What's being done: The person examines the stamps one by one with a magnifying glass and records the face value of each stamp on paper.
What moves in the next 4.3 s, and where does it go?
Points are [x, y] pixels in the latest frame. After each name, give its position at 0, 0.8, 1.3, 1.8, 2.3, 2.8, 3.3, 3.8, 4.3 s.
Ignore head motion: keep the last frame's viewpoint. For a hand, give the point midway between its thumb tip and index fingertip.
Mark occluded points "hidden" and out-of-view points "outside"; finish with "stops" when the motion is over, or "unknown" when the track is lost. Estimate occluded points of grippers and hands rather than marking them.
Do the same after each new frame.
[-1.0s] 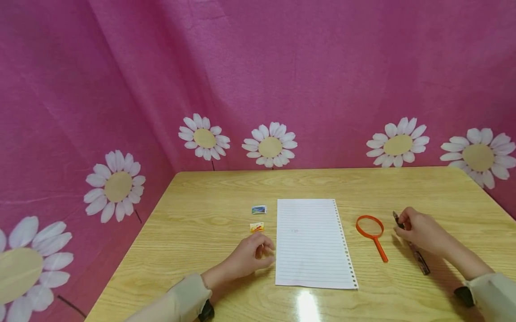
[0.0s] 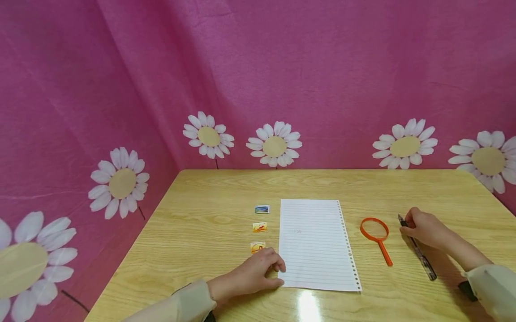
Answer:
black pen: [417, 248] [417, 246] [420, 245] [449, 222] [440, 233] [426, 228] [399, 235] [376, 231] [361, 226]
right hand: [401, 222] [406, 224] [415, 227] [415, 221] [405, 228] [389, 226] [366, 228] [348, 225] [336, 225]

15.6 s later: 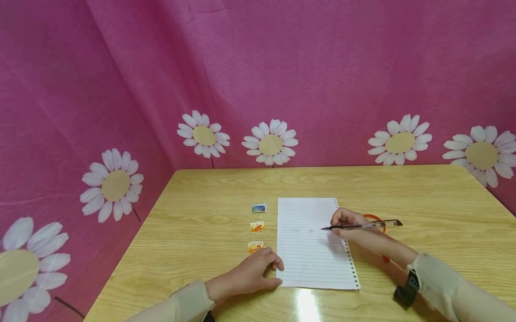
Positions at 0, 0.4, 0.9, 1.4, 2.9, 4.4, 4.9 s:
black pen: [362, 225] [376, 226] [388, 226] [406, 226] [446, 228] [430, 242] [418, 243]
right hand: [332, 225] [343, 224] [354, 223] [369, 222] [402, 212] [415, 214] [400, 217]

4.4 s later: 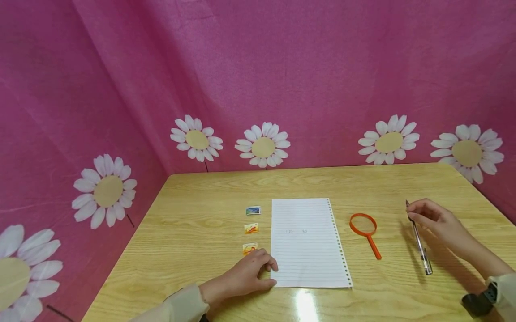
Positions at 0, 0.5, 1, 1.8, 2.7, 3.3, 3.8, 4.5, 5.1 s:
black pen: [418, 238] [407, 239] [403, 243] [397, 240] stops
orange magnifying glass: [367, 233] [367, 233] [367, 233] [367, 233] [367, 233] [368, 234] [366, 232] [363, 227] [357, 219]
left hand: [278, 273] [279, 272] [278, 272] [267, 246] [251, 214] [252, 210] stops
right hand: [404, 211] [390, 214] [380, 217] [378, 220] [372, 237] [371, 243] [372, 244] [373, 238] [368, 229]

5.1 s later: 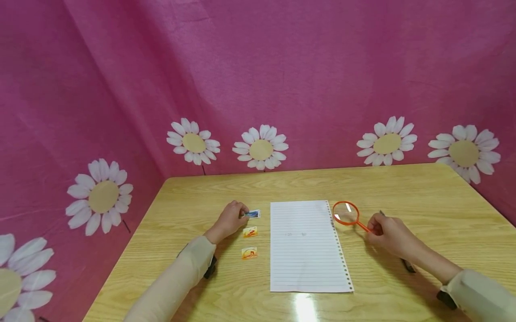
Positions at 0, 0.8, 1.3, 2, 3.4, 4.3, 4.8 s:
orange magnifying glass: [356, 221] [345, 217] [335, 216] [325, 215] [302, 214] [293, 215] [287, 214]
right hand: [366, 231] [356, 225] [349, 221] [339, 219] [316, 216] [306, 216] [300, 216]

